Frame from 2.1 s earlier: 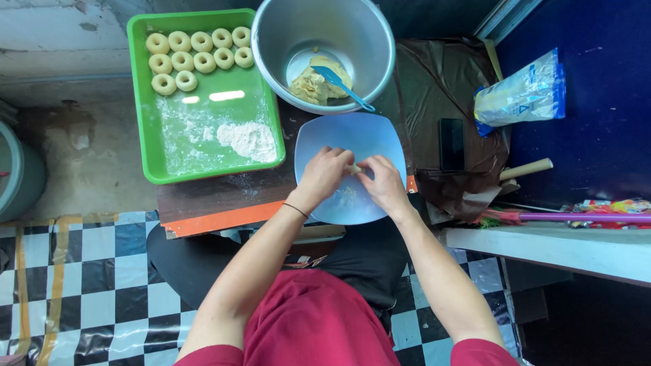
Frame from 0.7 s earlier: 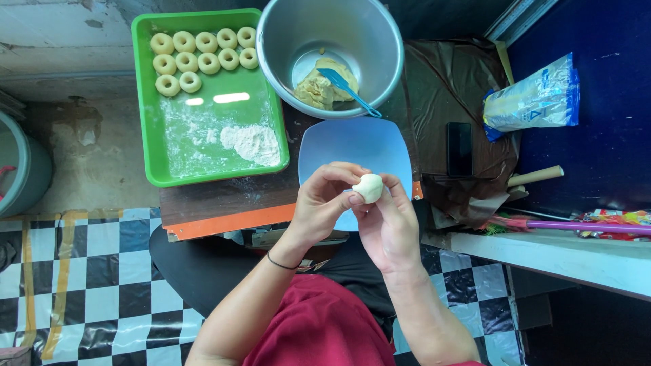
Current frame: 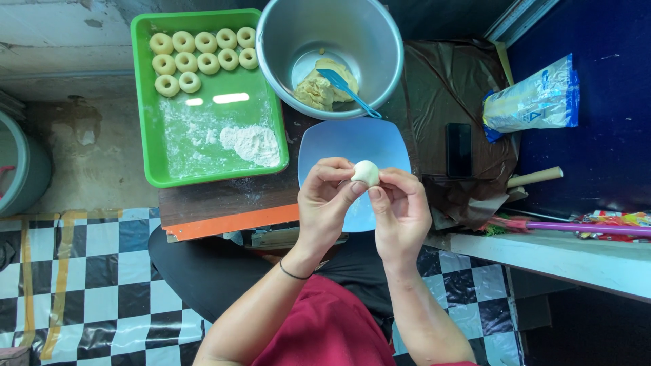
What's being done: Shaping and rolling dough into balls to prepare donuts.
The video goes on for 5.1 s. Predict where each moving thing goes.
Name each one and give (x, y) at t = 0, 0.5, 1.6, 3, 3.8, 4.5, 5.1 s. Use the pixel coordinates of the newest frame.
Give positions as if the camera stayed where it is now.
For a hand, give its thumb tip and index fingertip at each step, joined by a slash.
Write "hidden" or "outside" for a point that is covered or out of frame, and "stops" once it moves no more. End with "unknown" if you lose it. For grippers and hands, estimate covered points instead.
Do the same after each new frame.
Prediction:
small pale dough ball: (366, 174) (366, 170) (362, 162) (367, 189) (370, 194) stops
left hand: (361, 184)/(351, 174) (358, 180)/(351, 172) (362, 183)/(355, 171) (365, 202)/(361, 172) (364, 197)/(361, 191) (354, 190)/(360, 186) (358, 193)/(359, 190)
right hand: (371, 188)/(382, 176) (371, 181)/(380, 171) (360, 196)/(362, 175) (373, 198)/(378, 170) (367, 206)/(371, 184) (364, 206)/(373, 185) (364, 205)/(365, 189)

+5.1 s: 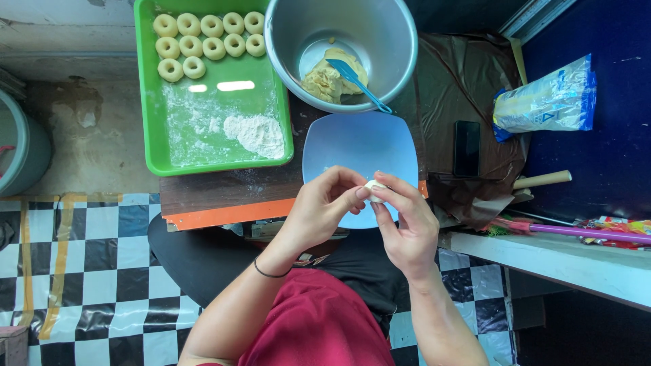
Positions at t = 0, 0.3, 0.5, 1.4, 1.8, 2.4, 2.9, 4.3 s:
small pale dough ball: (375, 190) (374, 191) (377, 193) (384, 176) (365, 155) hidden hidden (365, 155)
left hand: (365, 188)/(366, 185) (360, 185)/(365, 181) (363, 189)/(366, 188) (361, 192)/(366, 155) (313, 191)/(299, 171) (311, 185)/(306, 175) stops
right hand: (371, 202)/(373, 186) (373, 201)/(379, 180) (370, 204)/(380, 174) (381, 187)/(391, 161) (367, 162)/(362, 142) (360, 157)/(357, 142) (348, 173)/(338, 156) (364, 161)/(364, 146)

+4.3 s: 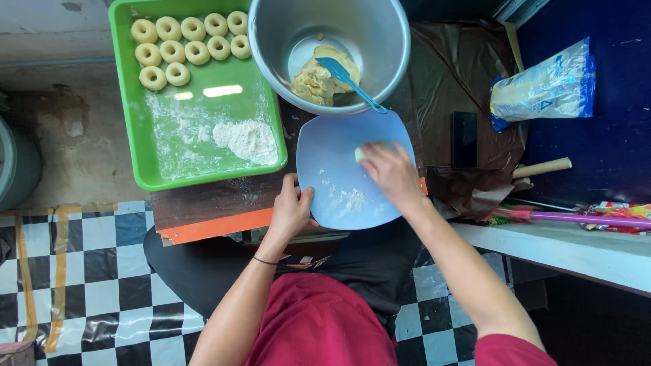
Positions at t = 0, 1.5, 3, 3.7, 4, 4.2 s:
right hand: (360, 161)/(360, 145) (343, 166)/(337, 147) (362, 170)/(359, 150) (340, 161)/(338, 145) (353, 156)/(353, 141) (342, 175)/(334, 161)

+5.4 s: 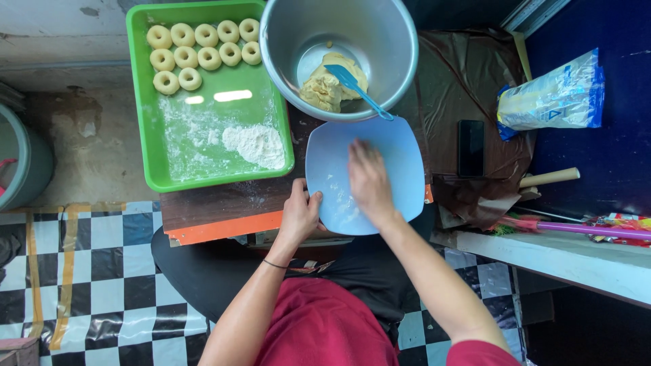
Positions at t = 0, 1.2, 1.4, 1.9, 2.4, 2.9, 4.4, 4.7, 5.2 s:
small pale dough ball: hidden hidden hidden (367, 165) (397, 145) (363, 162) (368, 158) (392, 149) (392, 150)
right hand: (347, 160)/(346, 145) (361, 156)/(361, 143) (350, 180)/(346, 163) (363, 172)/(360, 158) (395, 147)/(396, 130) (358, 171)/(358, 151) (367, 162)/(366, 146) (387, 157)/(384, 142) (351, 184)/(341, 171)

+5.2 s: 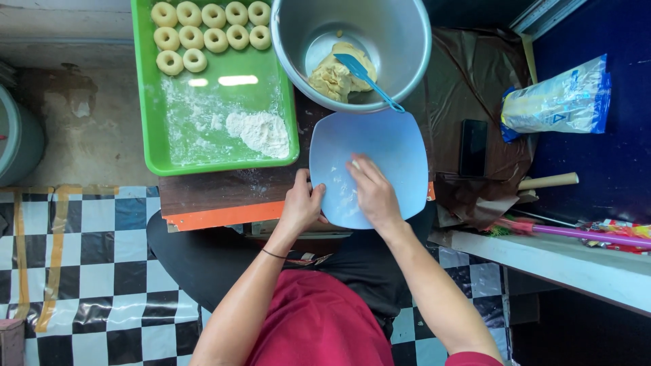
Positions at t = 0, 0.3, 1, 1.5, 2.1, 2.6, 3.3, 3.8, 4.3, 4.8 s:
small pale dough ball: (398, 144) (398, 144) (410, 140) (390, 148) (369, 156) (370, 150) (368, 155) stops
right hand: (353, 175)/(344, 163) (396, 156)/(402, 132) (409, 146)/(414, 128) (358, 166)/(348, 155) (376, 152)/(379, 130) (373, 153)/(375, 132) (373, 147)/(383, 119) (357, 166)/(369, 137) (358, 162)/(356, 149) (365, 163)/(367, 146)

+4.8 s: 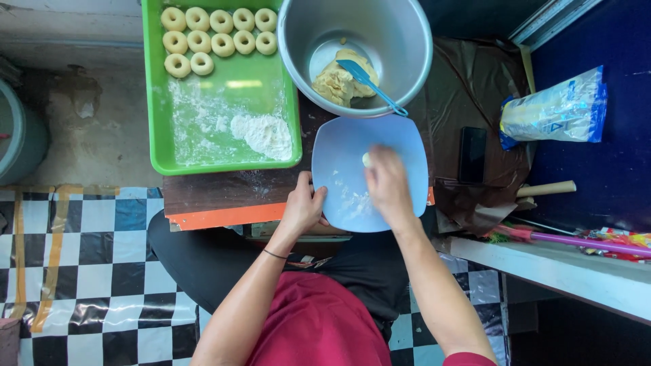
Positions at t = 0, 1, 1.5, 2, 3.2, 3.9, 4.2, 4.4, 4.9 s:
small pale dough ball: (367, 160) (390, 153) (381, 157) (374, 161) (399, 150) (394, 151) (376, 161) (358, 172) (374, 159)
right hand: (366, 166)/(369, 150) (387, 157)/(386, 140) (359, 172)/(353, 158) (385, 158)/(389, 135) (393, 154)/(399, 137) (398, 159)/(394, 136) (389, 153)/(398, 135) (359, 178)/(351, 163) (377, 159)/(382, 140)

